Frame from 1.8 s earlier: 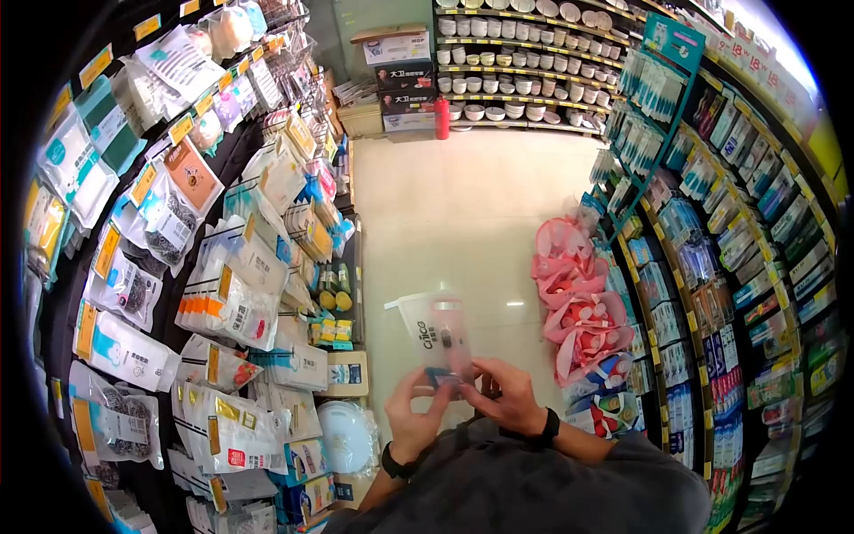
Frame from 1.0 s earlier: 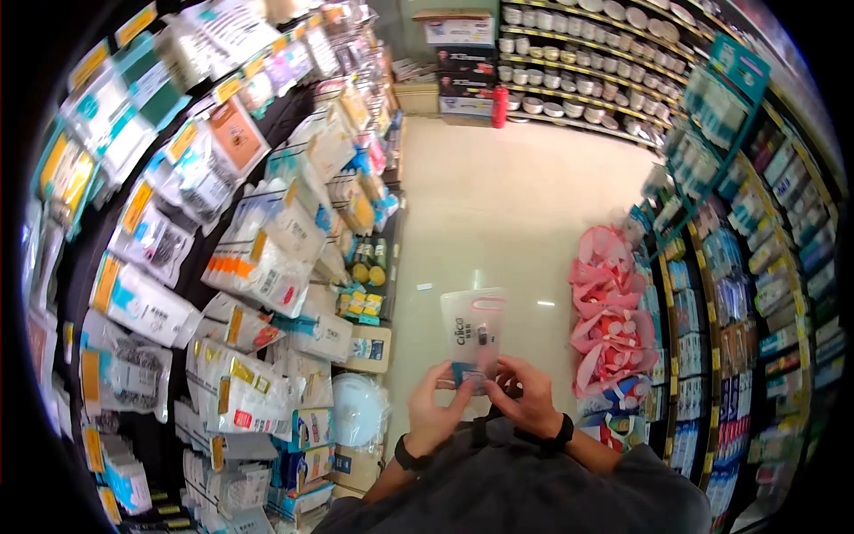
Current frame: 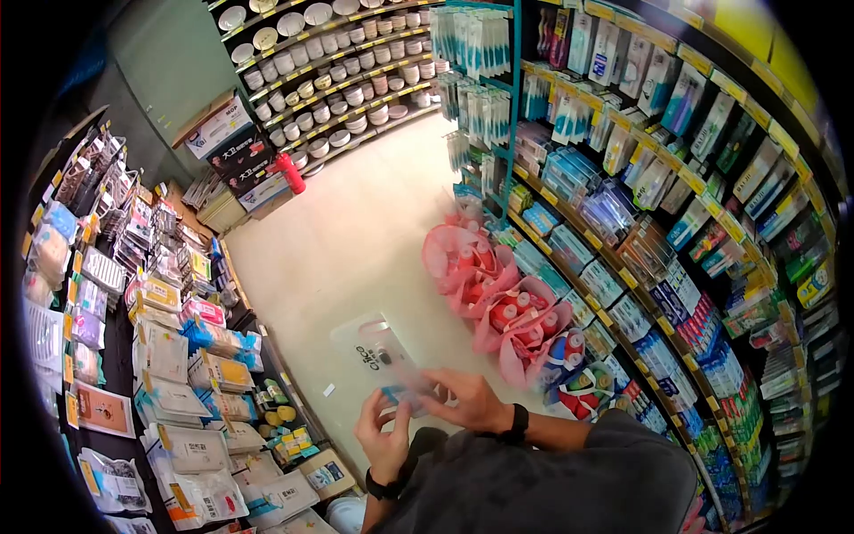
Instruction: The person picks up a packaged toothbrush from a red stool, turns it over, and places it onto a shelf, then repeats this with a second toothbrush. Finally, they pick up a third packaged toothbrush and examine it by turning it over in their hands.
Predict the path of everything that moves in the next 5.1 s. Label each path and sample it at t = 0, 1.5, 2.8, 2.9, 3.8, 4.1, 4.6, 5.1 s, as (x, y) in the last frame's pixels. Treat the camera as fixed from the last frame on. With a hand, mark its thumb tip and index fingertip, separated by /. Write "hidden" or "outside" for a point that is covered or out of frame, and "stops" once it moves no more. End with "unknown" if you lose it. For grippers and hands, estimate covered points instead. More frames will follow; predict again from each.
pink toothbrush in white and teal package: (382, 362) (433, 185) (598, 240) (591, 233) (488, 132) (531, 111) (607, 65) (618, 61)
left hand: (404, 404)/(381, 387) (423, 223)/(419, 204) (561, 252)/(572, 239) (553, 246)/(565, 234) (467, 151)/(474, 141) (508, 126)/(517, 116) (588, 77)/(591, 69) (607, 68)/(607, 60)
right hand: (424, 400)/(421, 372) (437, 227)/(452, 201) (570, 266)/(595, 263) (561, 259)/(587, 255) (476, 155)/(492, 146) (516, 134)/(533, 130) (596, 85)/(610, 86) (614, 72)/(625, 71)

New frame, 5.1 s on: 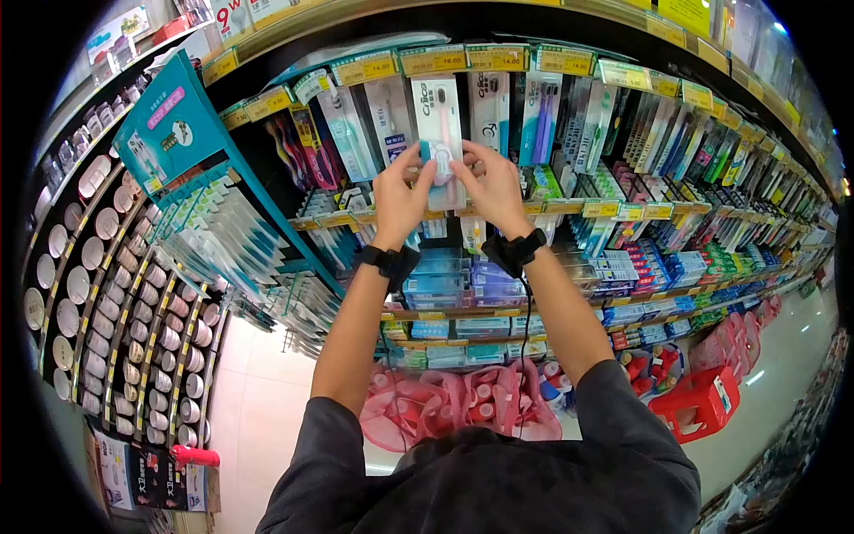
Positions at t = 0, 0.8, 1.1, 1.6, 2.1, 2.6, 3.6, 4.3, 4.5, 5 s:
pink toothbrush in white and teal package: (439, 138) (440, 113) (438, 112) (440, 118) (440, 118) (440, 118) hidden hidden hidden hidden
left hand: (434, 164)/(417, 144) (445, 143)/(424, 122) (442, 144)/(427, 126) (403, 298)/(409, 288) (406, 401)/(413, 394) (449, 437)/(458, 433) outside outside/(729, 532) (730, 531)/(742, 524) unknown
right hand: (452, 166)/(460, 146) (449, 131)/(459, 119) (448, 130)/(459, 127) (441, 299)/(442, 286) (423, 392)/(428, 383) (466, 448)/(470, 439) outside outside/(730, 533) (725, 526)/(742, 528) unknown

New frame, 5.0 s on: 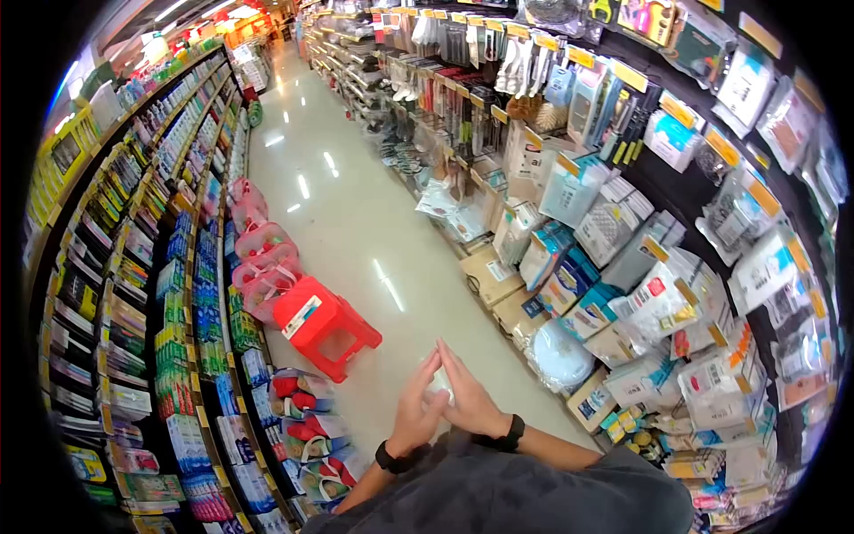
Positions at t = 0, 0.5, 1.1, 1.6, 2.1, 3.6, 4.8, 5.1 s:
cream toothbrush in white and teal package: (302, 316) (302, 316) (302, 316) (302, 316) (302, 316) (302, 316) (301, 304) (291, 292)
left hand: (447, 392)/(436, 353) (419, 305)/(399, 279) (373, 227)/(368, 201) (341, 202)/(335, 188) (304, 178)/(293, 173) (290, 299)/(298, 304) (306, 296)/(311, 302) (296, 279)/(299, 286)
right hand: (428, 396)/(443, 341) (404, 300)/(399, 262) (369, 226)/(373, 194) (336, 199)/(340, 176) (304, 178)/(299, 166) (289, 292)/(296, 292) (304, 294)/(306, 291) (292, 276)/(293, 275)

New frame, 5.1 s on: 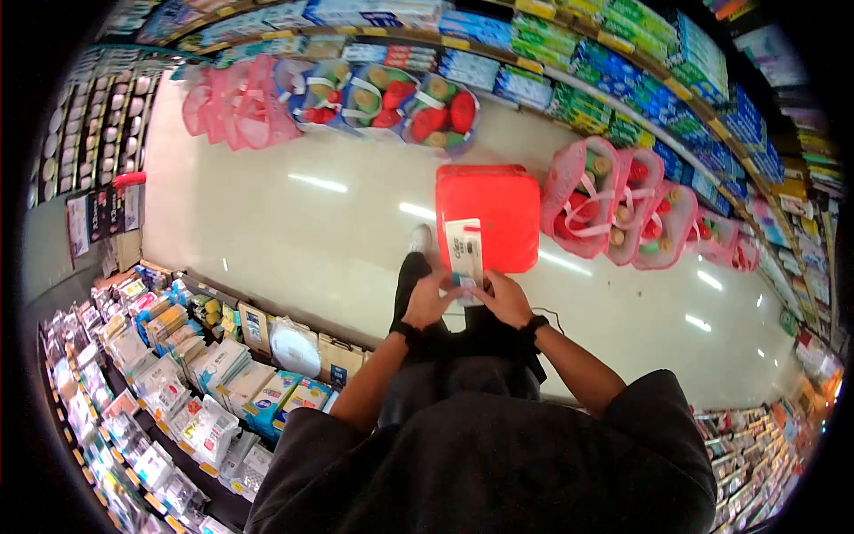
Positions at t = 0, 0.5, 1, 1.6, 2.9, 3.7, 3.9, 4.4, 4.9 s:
cream toothbrush in white and teal package: (466, 260) (357, 300) (202, 355) (155, 326) (88, 236) (77, 190) (78, 179) (84, 142) (84, 131)
left hand: (461, 290)/(455, 281) (361, 355)/(354, 339) (220, 394)/(213, 384) (169, 356)/(166, 352) (93, 257)/(89, 256) (81, 202)/(78, 202) (82, 191)/(80, 190) (85, 159)/(83, 156) (85, 148)/(83, 143)
right hand: (471, 289)/(484, 287) (370, 351)/(390, 345) (221, 392)/(226, 380) (171, 351)/(171, 342) (93, 255)/(93, 246) (79, 200)/(80, 192) (79, 187)/(81, 180) (85, 156)/(86, 147) (84, 147)/(87, 135)

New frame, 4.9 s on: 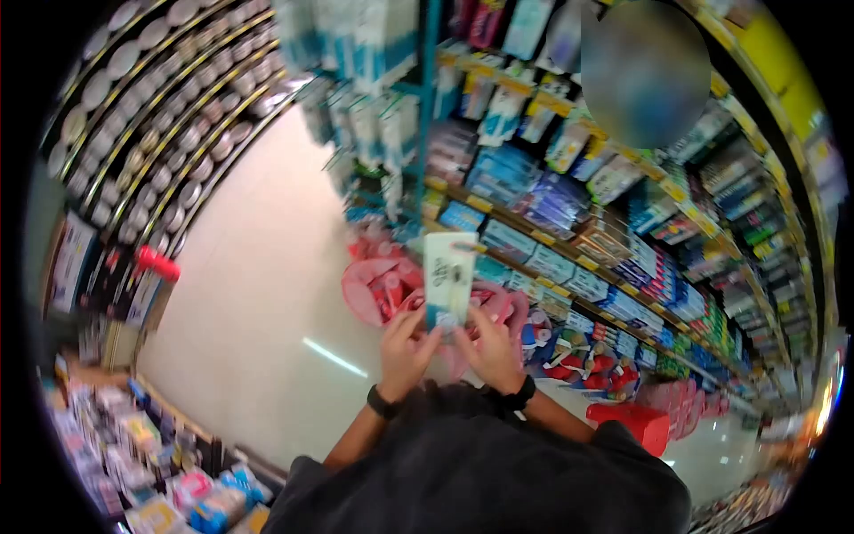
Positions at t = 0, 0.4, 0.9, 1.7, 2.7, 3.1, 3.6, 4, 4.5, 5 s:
cream toothbrush in white and teal package: (448, 283) (510, 221) (590, 106) (601, 62) (604, 54) (604, 53) (604, 53) (604, 53) hidden hidden
left hand: (437, 329)/(426, 307) (480, 260)/(480, 238) (578, 138)/(577, 117) (594, 90)/(593, 76) (598, 84)/(593, 60) (594, 90)/(587, 67) (447, 248)/(445, 247) (397, 239)/(400, 231) (255, 276)/(260, 265) (223, 301)/(228, 289)
right hand: (453, 332)/(461, 306) (501, 270)/(524, 243) (596, 145)/(610, 134) (605, 90)/(616, 84) (607, 75)/(617, 69) (606, 81)/(620, 78) (483, 252)/(480, 245) (413, 236)/(409, 225) (283, 290)/(286, 278) (247, 316)/(251, 302)

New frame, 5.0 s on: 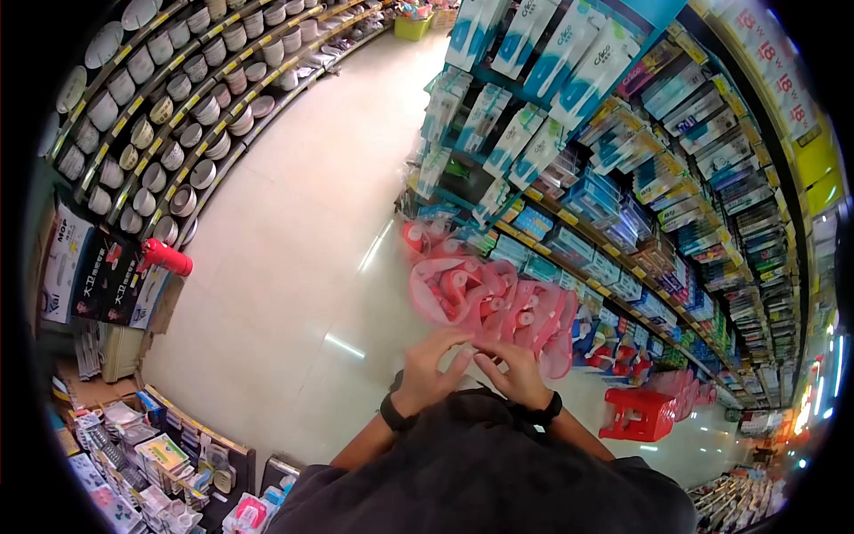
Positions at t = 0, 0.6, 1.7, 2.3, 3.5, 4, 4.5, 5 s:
left hand: (469, 352)/(467, 336) (554, 401)/(562, 388) (645, 510)/(656, 505) (678, 492)/(684, 491) (702, 501)/(705, 499) (712, 498)/(714, 498) (721, 481)/(722, 478) (729, 469)/(731, 466)
right hand: (477, 360)/(477, 343) (544, 409)/(551, 391) (645, 515)/(651, 511) (678, 499)/(679, 498) (702, 505)/(705, 504) (711, 499)/(712, 499) (722, 488)/(720, 485) (727, 468)/(727, 466)

